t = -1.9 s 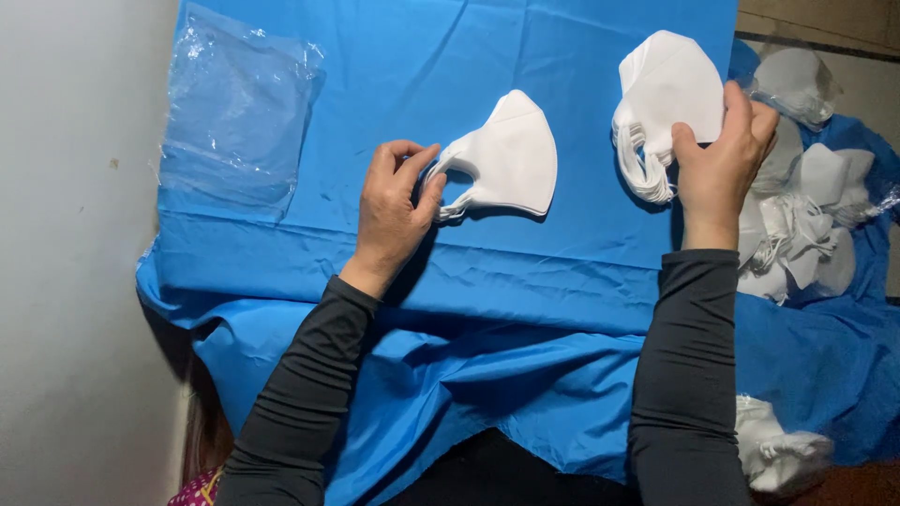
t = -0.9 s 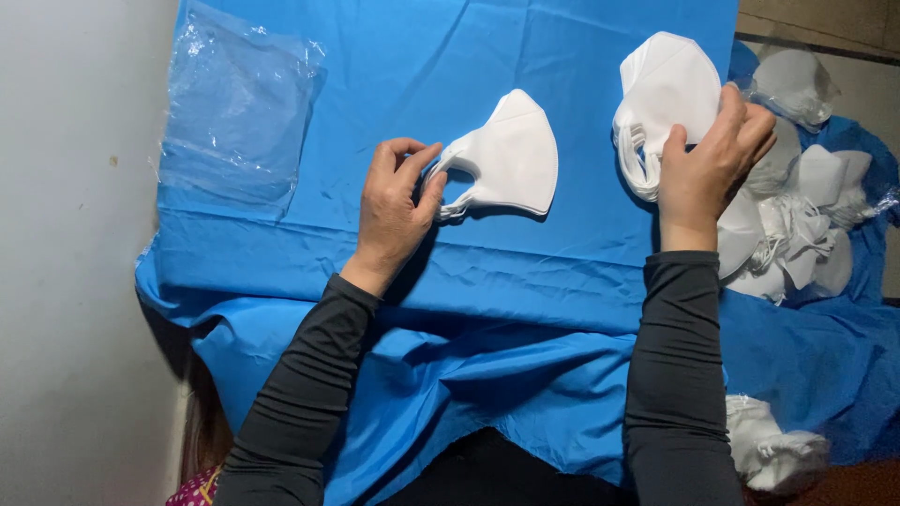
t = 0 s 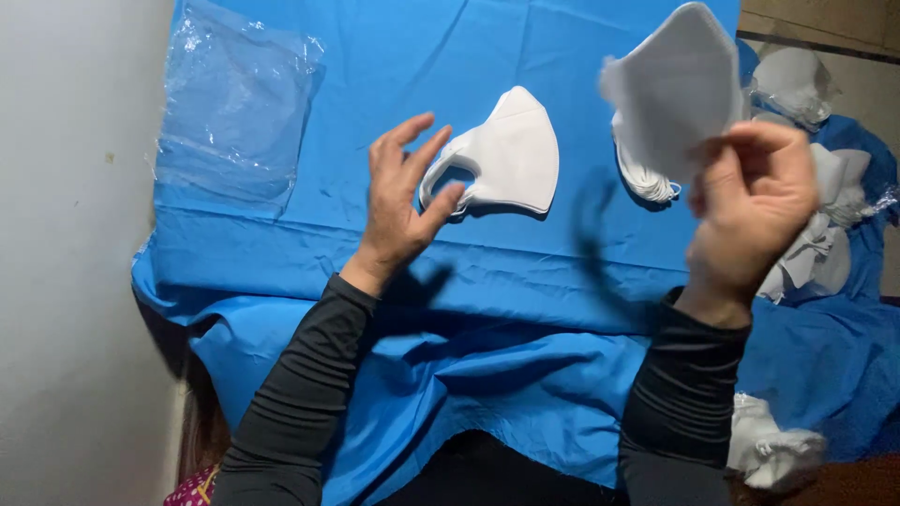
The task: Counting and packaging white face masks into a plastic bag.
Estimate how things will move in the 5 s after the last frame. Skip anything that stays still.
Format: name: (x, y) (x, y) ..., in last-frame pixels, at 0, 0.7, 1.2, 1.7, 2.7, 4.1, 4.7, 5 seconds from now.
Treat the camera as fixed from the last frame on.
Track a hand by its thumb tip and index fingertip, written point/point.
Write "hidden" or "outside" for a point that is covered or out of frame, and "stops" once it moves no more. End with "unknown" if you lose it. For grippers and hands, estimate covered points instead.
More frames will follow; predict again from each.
white face mask: (675, 93) (511, 153) (510, 156) (517, 155) (517, 155) hidden hidden hidden
white face mask: hidden (676, 96) (676, 96) (676, 96) (667, 92) (511, 153) stops
left hand: (460, 184)/(448, 132) (441, 171)/(448, 141) (435, 174)/(441, 150) (446, 170)/(435, 137) (453, 172)/(438, 131) (444, 175)/(444, 147) (451, 175)/(441, 141) (452, 175)/(442, 144)
right hand: (716, 134)/(724, 139) (555, 175)/(556, 141) (547, 174)/(535, 156) (693, 127)/(744, 92) (710, 133)/(712, 123) (555, 177)/(553, 146) (702, 131)/(711, 102) (689, 137)/(746, 89)

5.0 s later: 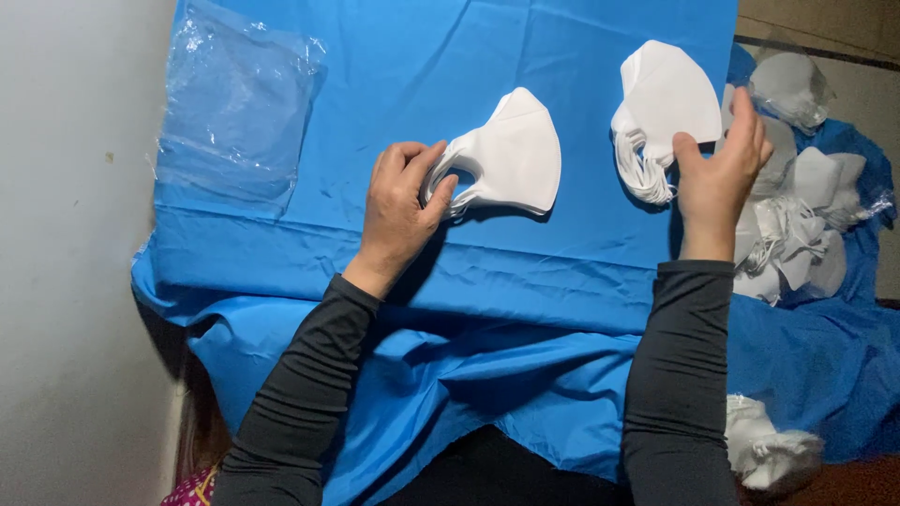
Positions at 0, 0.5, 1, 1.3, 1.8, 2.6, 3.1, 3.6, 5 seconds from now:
white face mask: (671, 98) (675, 92) (672, 92) (695, 91) (530, 150) (510, 157) (513, 155) stops
left hand: (451, 177)/(442, 146) (450, 177)/(443, 147) (450, 177)/(443, 147) (451, 177)/(444, 146) (461, 192)/(440, 122) (444, 179)/(444, 149) (447, 182)/(444, 151) (455, 184)/(444, 150) (450, 178)/(443, 145)
right hand: (686, 139)/(742, 92) (683, 142)/(732, 88) (699, 134)/(721, 99) (763, 133)/(758, 117) (573, 178)/(587, 145) (556, 173)/(554, 145) (555, 174)/(544, 150) (698, 134)/(716, 107) (737, 125)/(733, 120)

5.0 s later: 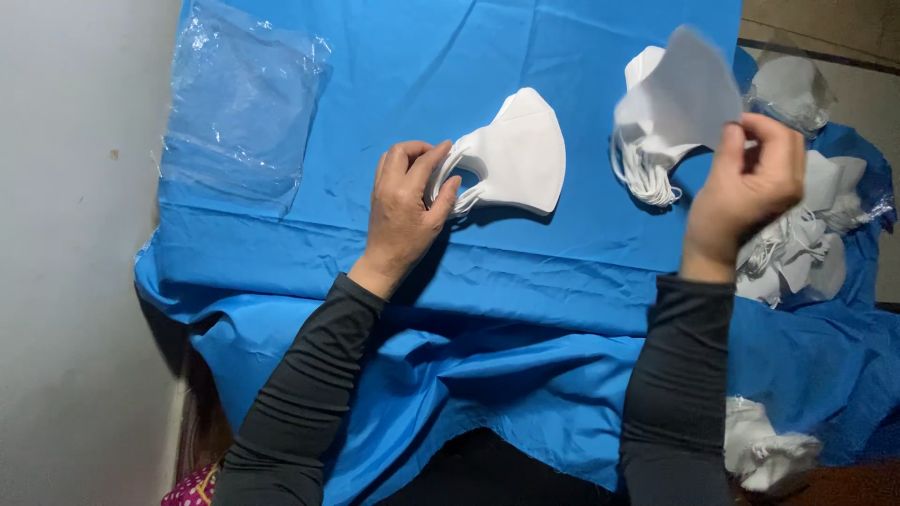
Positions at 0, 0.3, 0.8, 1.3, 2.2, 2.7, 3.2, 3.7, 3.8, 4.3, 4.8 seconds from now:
white face mask: (686, 96) (673, 108) (523, 150) (516, 156) (522, 156) (522, 156) (522, 156) (522, 156) (522, 156) hidden hidden
white face mask: hidden hidden (671, 104) (671, 104) (671, 104) (674, 99) (675, 96) (685, 101) (699, 99) (540, 147) (519, 153)
left hand: (453, 177)/(447, 144) (466, 191)/(453, 126) (454, 175)/(452, 137) (456, 182)/(449, 150) (457, 174)/(443, 143) (457, 173)/(442, 142) (455, 172)/(444, 142) (454, 170)/(443, 138) (450, 165)/(443, 135) (455, 176)/(441, 119) (454, 174)/(447, 138)
right hand: (739, 128)/(736, 122) (717, 161)/(716, 167) (564, 177)/(585, 139) (557, 178)/(558, 149) (689, 130)/(697, 104) (685, 135)/(733, 86) (687, 138)/(729, 85) (738, 129)/(735, 118) (745, 139)/(746, 127) (572, 181)/(591, 138) (558, 176)/(558, 148)

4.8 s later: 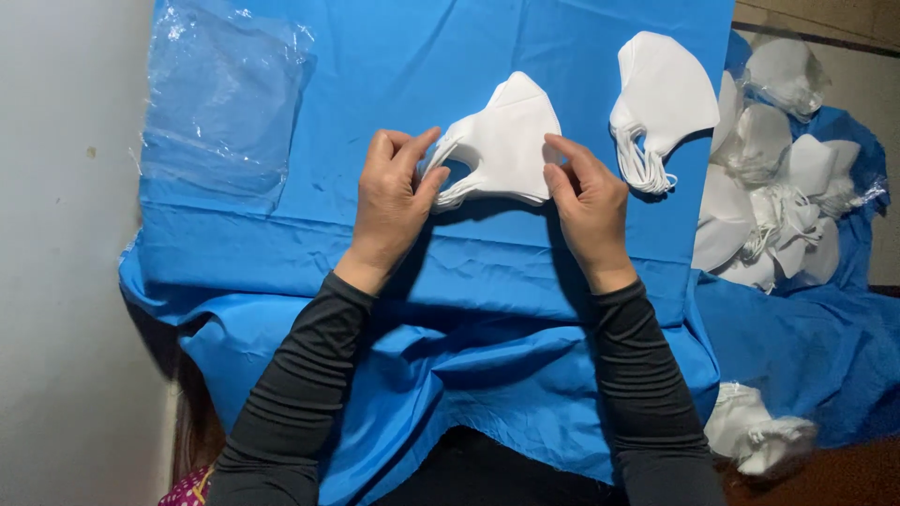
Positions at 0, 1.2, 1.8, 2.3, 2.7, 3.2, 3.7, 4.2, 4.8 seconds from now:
white face mask: (668, 90) (668, 90) (672, 81) (701, 77) (541, 135) (511, 141) stops
left hand: (445, 165)/(436, 128) (444, 162)/(436, 129) (445, 164)/(436, 130) (446, 162)/(436, 127) (466, 207)/(437, 108) (438, 159)/(436, 123) (445, 167)/(438, 132) stops
right hand: (551, 165)/(551, 136) (681, 123)/(735, 72) (683, 126)/(727, 74) (748, 120)/(747, 109) (582, 177)/(592, 146) (554, 165)/(572, 123) (553, 165)/(550, 137) (678, 128)/(688, 101) (677, 126)/(739, 80)

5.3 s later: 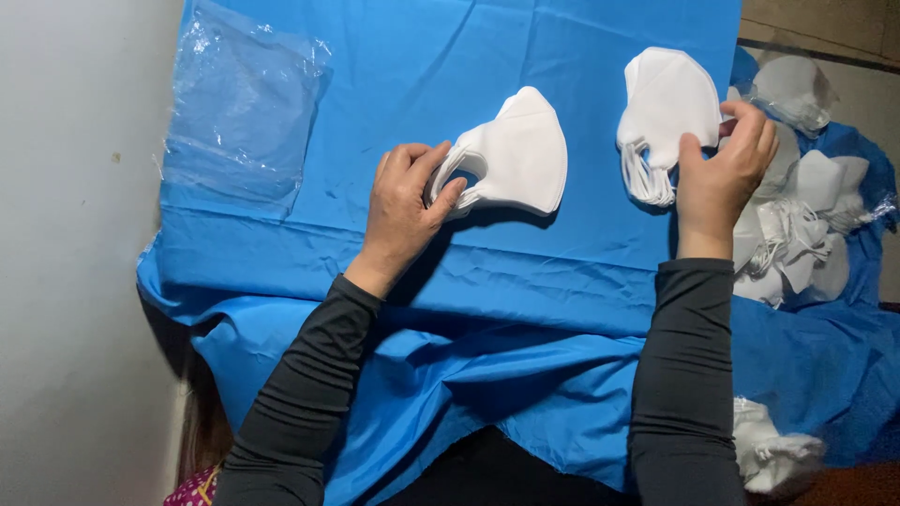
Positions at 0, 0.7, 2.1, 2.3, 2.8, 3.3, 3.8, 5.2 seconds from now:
white face mask: (674, 101) (553, 140) (525, 151) (525, 151) (525, 151) (525, 151) hidden hidden
white face mask: hidden (674, 105) (674, 105) (674, 105) (676, 100) (674, 108) (555, 145) (528, 151)
left hand: (460, 180)/(447, 145) (472, 216)/(458, 120) (458, 176)/(452, 145) (459, 175)/(450, 142) (458, 174)/(451, 144) (461, 174)/(450, 137) (490, 217)/(451, 114) (462, 176)/(450, 136)
right hand: (700, 142)/(725, 112) (599, 178)/(617, 158) (649, 147)/(655, 124) (702, 136)/(747, 92) (690, 140)/(735, 79) (717, 126)/(717, 119) (591, 177)/(604, 143) (697, 140)/(741, 90)

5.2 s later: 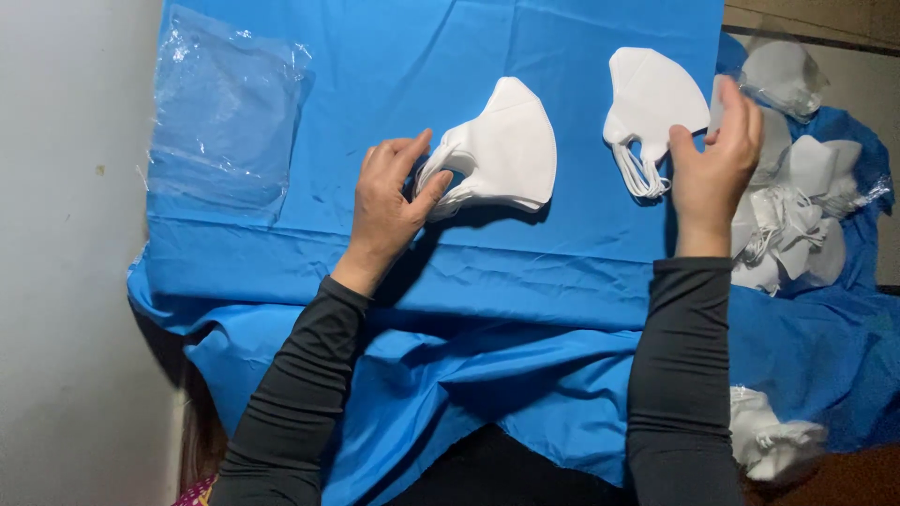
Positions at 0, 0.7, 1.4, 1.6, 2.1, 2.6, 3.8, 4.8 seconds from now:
white face mask: (657, 100) (655, 100) (520, 137) (513, 142) (507, 148) (511, 144) (511, 144) hidden
white face mask: hidden hidden (655, 101) (655, 101) (655, 101) (655, 101) (641, 121) (505, 146)
left hand: (446, 175)/(432, 136) (446, 175)/(432, 135) (433, 162)/(419, 113) (436, 162)/(434, 124) (435, 171)/(440, 138) (446, 172)/(435, 136) (451, 191)/(435, 117) (441, 173)/(439, 135)
right hand: (682, 129)/(724, 78) (702, 116)/(695, 103) (559, 173)/(582, 130) (555, 170)/(570, 134) (543, 172)/(535, 150) (671, 131)/(722, 79) (700, 154)/(695, 147) (547, 165)/(539, 142)

